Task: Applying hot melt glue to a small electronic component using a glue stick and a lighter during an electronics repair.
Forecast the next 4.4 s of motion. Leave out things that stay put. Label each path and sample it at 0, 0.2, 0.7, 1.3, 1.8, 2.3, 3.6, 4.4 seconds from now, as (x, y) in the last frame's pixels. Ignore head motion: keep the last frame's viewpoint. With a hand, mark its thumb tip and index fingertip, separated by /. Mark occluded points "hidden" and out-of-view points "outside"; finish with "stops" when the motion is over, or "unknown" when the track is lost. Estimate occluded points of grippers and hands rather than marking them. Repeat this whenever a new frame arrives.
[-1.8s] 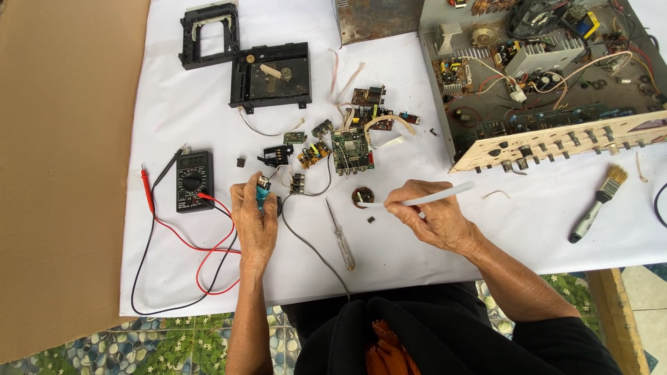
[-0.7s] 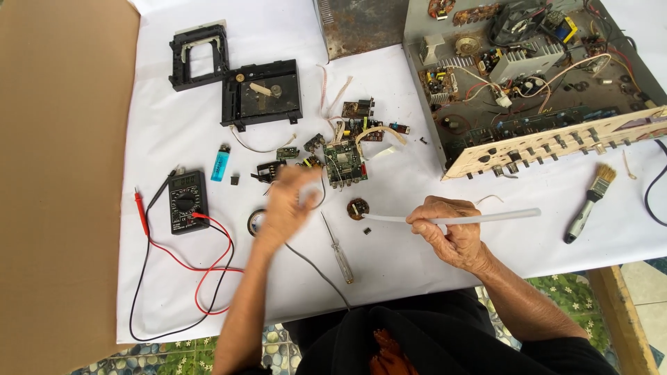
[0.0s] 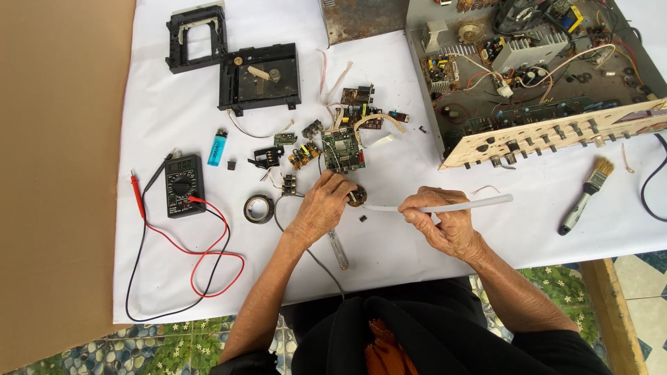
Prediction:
translucent hot glue stick: (440, 208) (438, 208) (427, 215) (476, 242) (455, 241) (442, 258) (458, 247) (452, 268)
small round circuit board: (355, 196) (356, 195) (354, 194) (348, 195) (347, 199) (341, 196) (337, 200) (334, 201)
left hand: (348, 195)/(351, 188) (347, 199)/(351, 192) (345, 199)/(352, 190) (339, 205)/(338, 193) (340, 208)/(340, 198) (337, 206)/(334, 196) (335, 212)/(328, 202) (333, 213)/(324, 204)
right hand: (406, 206)/(403, 211) (403, 207)/(401, 210) (396, 213)/(394, 214) (431, 234)/(421, 231) (417, 234)/(408, 233) (407, 248)/(396, 244) (382, 227)/(379, 223) (373, 241)/(371, 239)

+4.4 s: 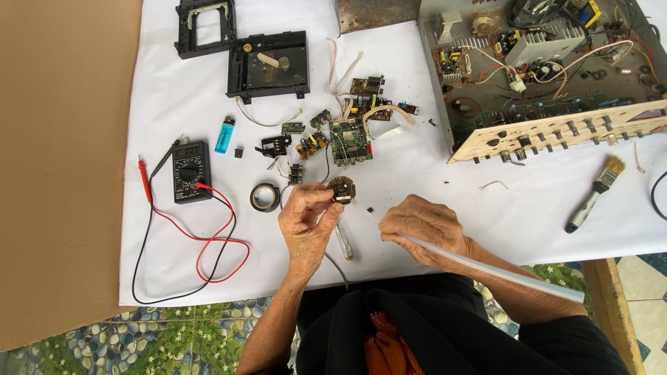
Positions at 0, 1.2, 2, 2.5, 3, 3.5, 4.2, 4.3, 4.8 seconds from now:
translucent hot glue stick: (459, 258) (478, 255) (488, 218) (490, 229) (490, 229) (486, 231) (460, 253) (369, 222) (363, 231)
small round circuit board: (342, 190) (343, 194) (347, 196) (348, 197) (345, 198) (345, 197) (330, 194) (320, 194) (317, 196)
left hand: (340, 202)/(331, 192) (340, 208)/(331, 198) (346, 209)/(337, 199) (346, 209)/(337, 200) (343, 210)/(333, 200) (344, 210)/(333, 200) (330, 203)/(322, 194) (321, 203)/(313, 194) (314, 206)/(306, 195)
right hand: (380, 230)/(378, 228) (394, 230)/(390, 230) (390, 214)/(397, 208) (391, 217)/(392, 211) (394, 213)/(397, 206) (393, 214)/(395, 210) (435, 177)/(417, 179) (400, 187)/(386, 189) (362, 209)/(371, 214)

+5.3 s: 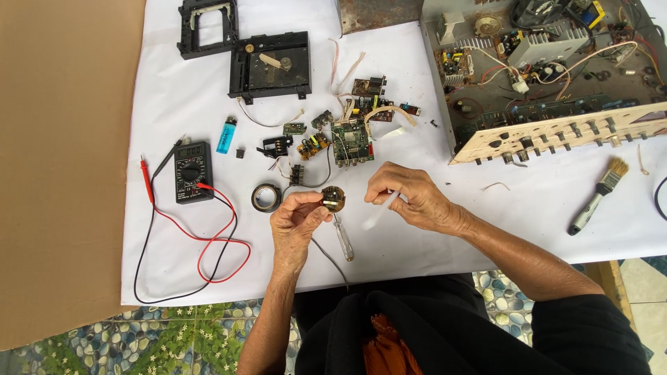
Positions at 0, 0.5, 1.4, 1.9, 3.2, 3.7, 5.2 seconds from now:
translucent hot glue stick: (384, 206) (391, 231) (373, 241) (359, 246) (412, 228) (410, 181) (432, 199)
small round circuit board: (332, 198) (352, 199) (354, 203) (353, 202) (359, 194) (376, 189) (376, 188)
left hand: (328, 208)/(322, 198) (347, 208)/(342, 195) (349, 211)/(344, 198) (347, 206)/(344, 195) (352, 200)/(348, 189) (371, 195)/(371, 184) (372, 199)/(374, 197)
right hand: (371, 200)/(368, 201) (364, 203)/(361, 206) (364, 205)/(360, 209) (363, 203)/(361, 205) (379, 185)/(375, 183) (399, 180)/(408, 186) (414, 194)/(411, 185)

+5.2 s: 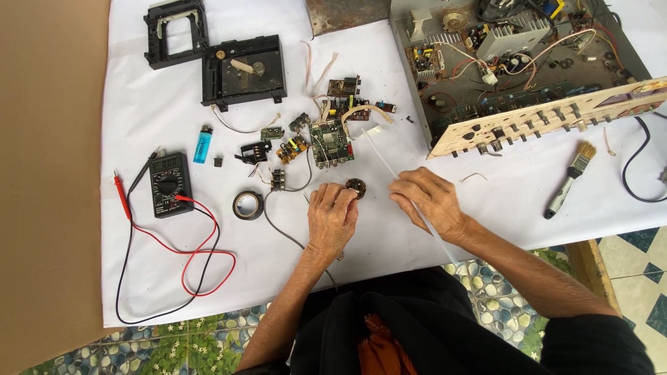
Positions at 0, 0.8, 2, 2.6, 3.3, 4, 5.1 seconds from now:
translucent hot glue stick: (410, 196) (384, 208) (423, 208) (429, 220) (448, 222) (441, 222) (439, 219)
right hand: (391, 192)/(388, 184) (375, 198)/(374, 201) (413, 204)/(412, 206) (417, 216)/(413, 214) (430, 215)/(423, 213) (422, 217)/(414, 215) (416, 214)/(406, 212)

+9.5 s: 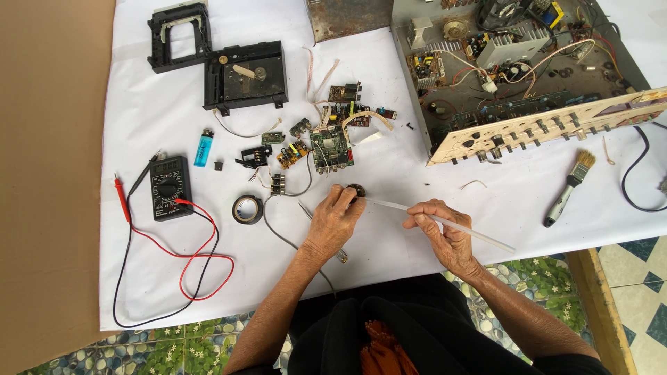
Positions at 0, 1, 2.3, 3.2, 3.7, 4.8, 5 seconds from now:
translucent hot glue stick: (440, 220) (439, 221) (438, 219) (438, 216) (449, 212) stops
right hand: (417, 213)/(408, 212) (417, 214)/(407, 214) (415, 213)/(406, 214) (417, 211)/(408, 212) (428, 205)/(417, 210) stops

